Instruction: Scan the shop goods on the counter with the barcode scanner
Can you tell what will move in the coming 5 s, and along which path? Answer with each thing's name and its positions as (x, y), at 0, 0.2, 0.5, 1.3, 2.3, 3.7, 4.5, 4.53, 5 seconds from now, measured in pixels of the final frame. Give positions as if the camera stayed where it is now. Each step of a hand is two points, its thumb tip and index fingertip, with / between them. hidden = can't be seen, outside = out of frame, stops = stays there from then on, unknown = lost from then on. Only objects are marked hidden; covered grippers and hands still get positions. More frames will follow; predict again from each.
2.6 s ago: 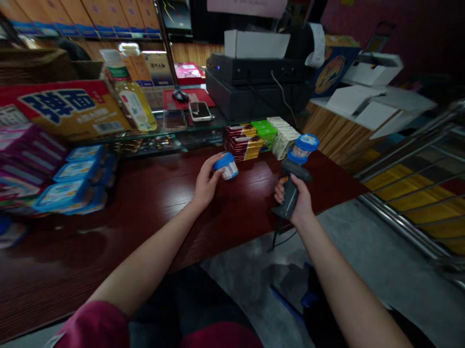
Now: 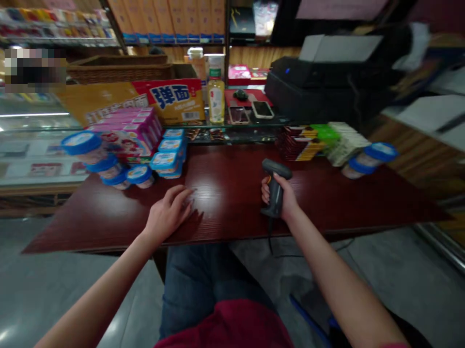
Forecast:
dark grey barcode scanner: (275, 189) (327, 192) (398, 203) (391, 198) (251, 188) (252, 190) (256, 189) (258, 189) (356, 196)
blue-lidded snack cup: (376, 155) (376, 155) (376, 155) (375, 150) (217, 158) (121, 163) (132, 165) stops
left hand: (190, 200)/(191, 188) (256, 198)/(265, 188) (335, 177)/(342, 160) (369, 157)/(371, 148) (216, 160)/(217, 153) (127, 175)/(120, 162) (141, 174)/(118, 160) (145, 176)/(121, 162) (296, 194)/(307, 182)
right hand: (274, 174)/(266, 182) (331, 177)/(318, 184) (420, 191)/(393, 194) (408, 187)/(388, 190) (244, 174)/(240, 185) (246, 177)/(243, 186) (249, 176)/(246, 185) (251, 176)/(249, 185) (364, 180)/(349, 187)

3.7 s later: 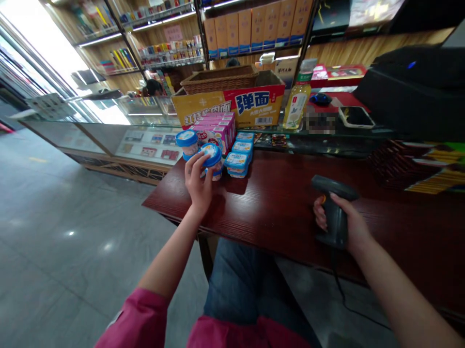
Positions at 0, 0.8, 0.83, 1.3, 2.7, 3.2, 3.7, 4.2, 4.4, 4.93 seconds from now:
dark grey barcode scanner: (334, 212) (340, 212) (343, 212) outside (389, 216) (317, 188) (318, 187) (323, 188) stops
blue-lidded snack cup: outside outside outside outside (321, 169) (274, 160) (273, 159) (219, 139) (207, 141) (207, 144)
left hand: (213, 168)/(211, 156) (220, 168)/(208, 154) (223, 170)/(210, 156) (404, 235)/(437, 225) (318, 171)/(317, 162) (271, 162)/(271, 153) (271, 161)/(271, 153) (221, 151)/(219, 140) (205, 148)/(205, 136) (210, 150)/(208, 138)
right hand: (327, 194)/(320, 203) (333, 194)/(325, 203) (336, 194)/(328, 204) outside (388, 195)/(361, 204) (311, 170)/(301, 185) (313, 170)/(303, 184) (321, 174)/(309, 185) stops

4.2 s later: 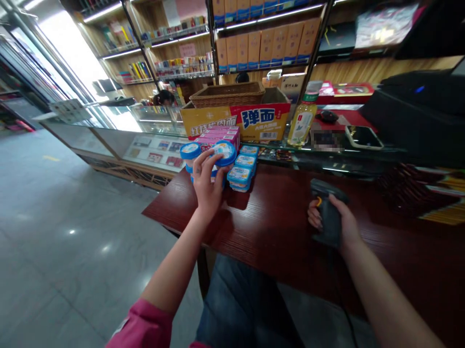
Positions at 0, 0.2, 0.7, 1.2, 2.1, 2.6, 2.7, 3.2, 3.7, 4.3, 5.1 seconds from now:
dark grey barcode scanner: (329, 213) (330, 214) (328, 213) (365, 222) outside outside (412, 258) (328, 228) (338, 229) (362, 228) (380, 232)
blue-lidded snack cup: (223, 156) (210, 155) stops
maroon and yellow snack packet: hidden hidden hidden hidden (440, 195) (341, 192) (319, 192) (300, 193) (293, 184) (274, 173) (271, 166)
left hand: (224, 168)/(222, 157) (209, 163)/(209, 152) (214, 164)/(212, 153) (263, 196)/(262, 181) (425, 202)/(445, 192) (330, 190)/(326, 188) (312, 191)/(308, 187) (292, 194)/(293, 189) (278, 190)/(287, 183) (287, 191)/(281, 176) (303, 190)/(308, 174)
right hand: (326, 197)/(314, 207) (327, 196)/(314, 208) (327, 194)/(316, 207) (367, 203)/(348, 213) outside outside/(436, 260) (411, 235)/(385, 245) (320, 209)/(311, 222) (335, 210)/(320, 220) (359, 209)/(342, 218) (385, 213)/(361, 221)

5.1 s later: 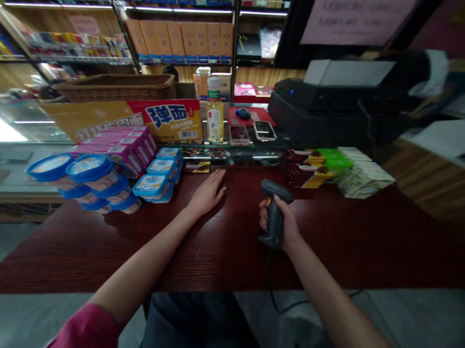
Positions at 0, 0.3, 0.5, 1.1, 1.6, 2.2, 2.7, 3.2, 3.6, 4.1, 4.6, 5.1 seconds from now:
dark grey barcode scanner: (274, 213) (319, 228) (339, 230) (310, 231) (233, 213) (241, 211) (262, 206) (263, 206) (262, 206) (290, 207) (330, 221) (293, 226)
maroon and yellow snack packet: hidden hidden (310, 157) (248, 186) (218, 185) (215, 183) (208, 175) (202, 173) (199, 168) stops
maroon and yellow snack packet: hidden hidden hidden hidden hidden hidden hidden hidden hidden hidden (310, 172) (252, 182)
left hand: (225, 187)/(228, 170) (285, 188)/(291, 165) (303, 178)/(309, 164) (236, 185)/(237, 179) (205, 182)/(209, 178) (202, 187)/(206, 176) (191, 179)/(200, 173) (207, 186)/(207, 173) (210, 177)/(200, 166) (252, 192)/(257, 174) (298, 179)/(307, 173) (240, 182)/(241, 181)
right hand: (274, 196)/(263, 206) (319, 210)/(304, 216) (347, 213)/(330, 219) (306, 213)/(295, 221) (224, 197)/(222, 210) (236, 194)/(231, 206) (260, 189)/(252, 200) (260, 190)/(252, 200) (259, 190)/(251, 200) (292, 191)/(281, 199) (336, 203)/(320, 210) (288, 208)/(277, 218)

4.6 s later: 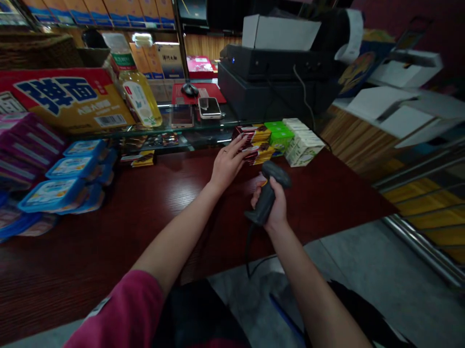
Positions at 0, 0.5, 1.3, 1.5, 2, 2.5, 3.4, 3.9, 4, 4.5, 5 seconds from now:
dark grey barcode scanner: (267, 193) (229, 207) (183, 204) (186, 204) (185, 204) (184, 202) (240, 193) (274, 190) (273, 191) (191, 204) (173, 200)
maroon and yellow snack packet: (254, 149) (198, 168) (173, 172) (166, 177) (151, 163) (138, 159) stops
maroon and yellow snack packet: hidden hidden hidden hidden hidden hidden hidden (257, 150) (256, 149) (173, 175) (166, 172)
left hand: (243, 158)/(250, 150) (179, 170)/(184, 169) (152, 178)/(157, 173) (145, 186)/(153, 177) (122, 172)/(133, 167) (147, 175)/(148, 159) (209, 183)/(214, 159) (241, 159)/(249, 152) (235, 159)/(241, 153) (152, 174)/(159, 172) (145, 173)/(152, 172)
right hand: (270, 176)/(260, 185) (223, 190)/(216, 202) (173, 188)/(173, 201) (177, 186)/(177, 198) (177, 186)/(175, 199) (176, 187)/(175, 198) (239, 178)/(232, 187) (279, 173)/(267, 182) (278, 175)/(266, 184) (182, 189)/(182, 202) (162, 186)/(165, 199)

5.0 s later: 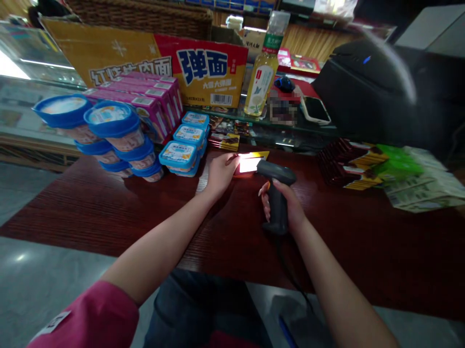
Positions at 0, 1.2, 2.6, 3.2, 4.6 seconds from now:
dark grey barcode scanner: (277, 197) (297, 197) (405, 231) (326, 225) (293, 195)
maroon and yellow snack packet: (251, 162) (229, 141) (225, 136) (225, 136) hidden
maroon and yellow snack packet: hidden hidden (363, 173) (295, 175) (237, 140)
left hand: (240, 157)/(242, 158) (236, 157)/(239, 140) (341, 179)/(357, 170) (286, 170)/(282, 170) (217, 148)/(227, 137)
right hand: (273, 180)/(263, 191) (299, 177)/(285, 186) (424, 216)/(392, 218) (329, 204)/(308, 213) (297, 177)/(282, 186)

